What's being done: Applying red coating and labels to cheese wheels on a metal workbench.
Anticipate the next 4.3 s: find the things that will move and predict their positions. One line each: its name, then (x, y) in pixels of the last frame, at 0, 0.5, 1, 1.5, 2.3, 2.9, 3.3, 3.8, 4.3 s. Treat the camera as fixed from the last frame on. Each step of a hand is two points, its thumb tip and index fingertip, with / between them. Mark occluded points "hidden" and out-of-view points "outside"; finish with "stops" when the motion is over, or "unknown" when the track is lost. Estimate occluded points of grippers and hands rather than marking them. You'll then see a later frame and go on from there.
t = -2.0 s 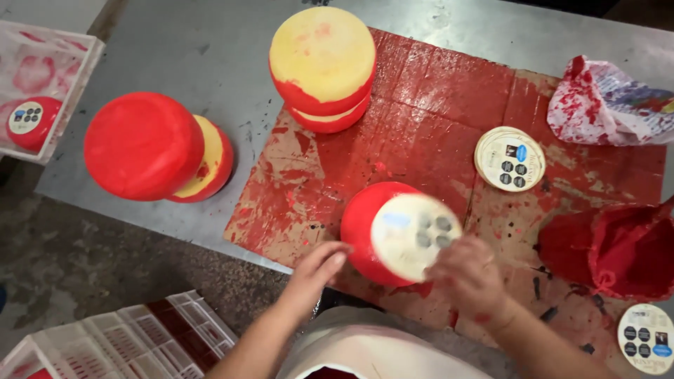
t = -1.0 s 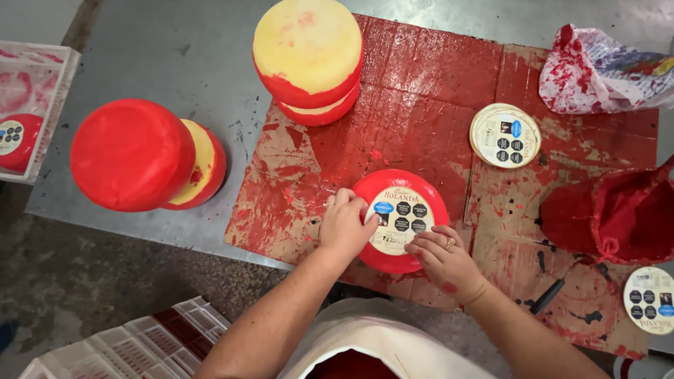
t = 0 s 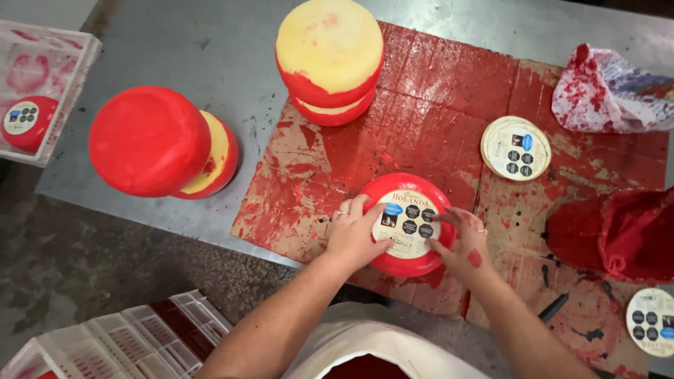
left hand: (390, 244)/(383, 207) (337, 253)/(326, 228) (305, 286)/(291, 266) (310, 288)/(298, 268) (311, 291)/(302, 266) (318, 291)/(309, 267) (321, 290)/(311, 267) (322, 244)/(332, 243) (329, 212)/(361, 226)
right hand: (429, 241)/(444, 207) (393, 221)/(405, 175) (420, 206)/(446, 165) (379, 234)/(381, 191) (425, 250)/(438, 206) (408, 193)/(426, 161) (410, 250)/(424, 212) (489, 216)/(471, 218) (464, 183)/(437, 203)

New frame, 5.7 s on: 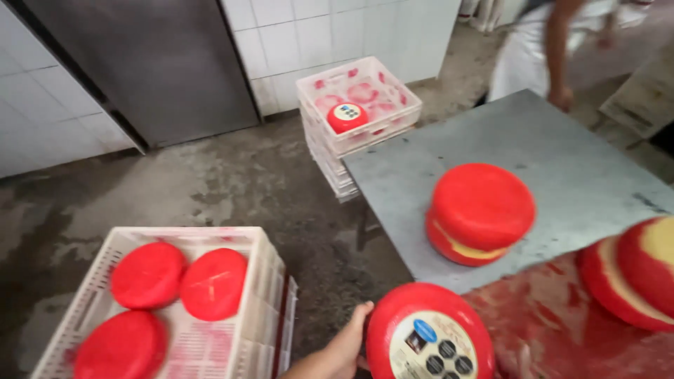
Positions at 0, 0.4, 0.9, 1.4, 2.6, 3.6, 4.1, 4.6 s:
round printed cheese label: (433, 351) (311, 277) (319, 168) (358, 116) (331, 85) (327, 88) hidden hidden
red coated cheese wheel: (430, 339) (312, 273) (319, 167) (359, 118) (330, 85) (328, 88) hidden hidden
left hand: (368, 304)/(390, 327) (252, 257)/(274, 263) (270, 161)/(287, 165) (323, 104)/(332, 111) (313, 73)/(316, 86) (314, 82)/(314, 83) unknown
right hand: (497, 348)/(454, 344) (378, 239)/(353, 254) (360, 131)/(348, 149) (401, 98)/(388, 114) (350, 73)/(347, 86) (371, 109)/(372, 108) (373, 104)/(367, 113) (400, 245)/(401, 258)

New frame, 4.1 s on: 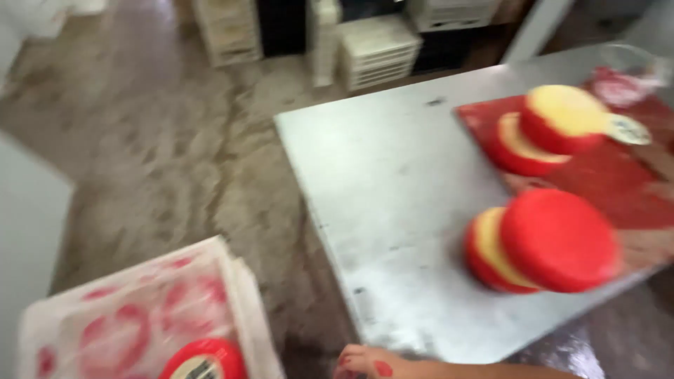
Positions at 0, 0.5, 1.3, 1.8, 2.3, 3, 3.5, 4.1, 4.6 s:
half-coated red and yellow cheese wheel: (558, 240) (558, 240) (555, 242) (601, 234) (672, 238) (628, 203) stops
right hand: (351, 369)/outside (567, 343)/(558, 341) (588, 250)/(565, 244) (605, 218)/(577, 227) outside/(657, 232) (637, 188)/(620, 182) outside outside outside

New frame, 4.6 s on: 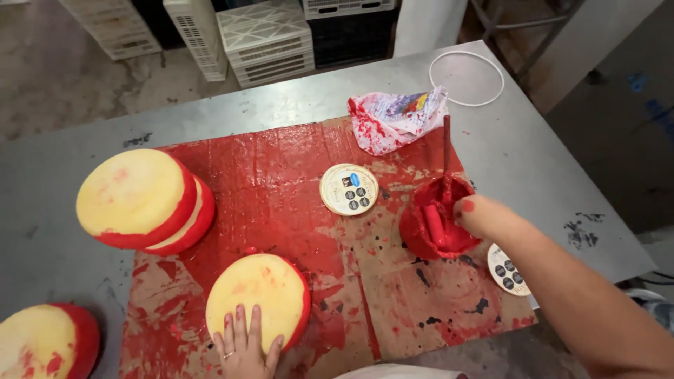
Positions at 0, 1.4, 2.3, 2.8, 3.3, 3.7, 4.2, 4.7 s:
small paint roller with black handle: (447, 226) (471, 223) (473, 227) (491, 216) (466, 230) (342, 280) (283, 275) (306, 278)
left hand: (281, 334)/(255, 308) (282, 341)/(257, 310) (281, 341)/(258, 309) (282, 340)/(258, 309) (281, 345)/(256, 312) outside/(237, 360) outside outside/(212, 370)
right hand: (465, 220)/(460, 227) (487, 235)/(485, 231) (484, 240)/(484, 234) (502, 240)/(499, 236) (477, 252)/(470, 249) (369, 299)/(361, 288) (309, 276)/(303, 272) (329, 293)/(324, 288)

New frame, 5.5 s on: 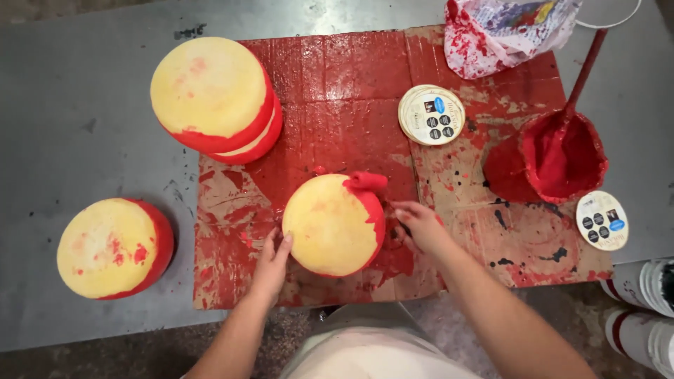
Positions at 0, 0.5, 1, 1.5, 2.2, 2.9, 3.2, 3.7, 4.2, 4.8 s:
half-coated red and yellow cheese wheel: (334, 225) (333, 225) (333, 225) (336, 224) (344, 229) (355, 233) stops
small paint roller with black handle: (381, 198) (363, 187) (390, 193) (398, 212) (398, 205) (419, 228) (385, 206) (351, 206) (341, 222) (361, 220)
left hand: (293, 236)/(277, 229) (298, 286)/(284, 270) (287, 297)/(275, 284) (306, 228)/(278, 222) (316, 219)/(307, 235) (326, 248)/(333, 251) (322, 257)/(327, 255) (311, 290)/(314, 291) (290, 302)/(293, 302) (265, 308)/(269, 308)
right hand: (399, 214)/(396, 203) (391, 201)/(380, 195) (420, 194)/(406, 196) (423, 230)/(415, 222) (414, 227)/(409, 220) (447, 262)/(434, 241) (423, 243)/(400, 211) (391, 242)/(366, 215) (389, 262)/(355, 229) (401, 260)/(377, 228)

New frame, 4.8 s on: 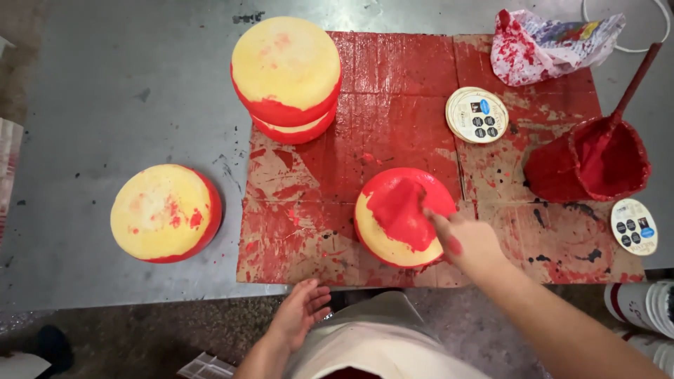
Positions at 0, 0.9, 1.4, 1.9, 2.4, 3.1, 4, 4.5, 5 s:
small paint roller with black handle: (415, 202) (464, 239) (465, 234) (468, 231) (409, 275) (390, 248) (434, 276) (426, 250) (403, 232)
left hand: (314, 282)/(315, 283) (294, 287)/(299, 284) (311, 273)/(316, 272) (319, 279)/(321, 279) (305, 289)/(308, 289) (308, 290)/(310, 289) (300, 288)/(302, 286) (312, 290)/(313, 290) (318, 291)/(320, 289)
right hand: (454, 243)/(430, 211) (477, 278)/(474, 256) (485, 263)/(476, 256) (487, 257)/(476, 252) (434, 303)/(426, 286) (414, 271)/(405, 261) (464, 298)/(466, 293) (451, 270)/(464, 296) (433, 254)/(423, 255)

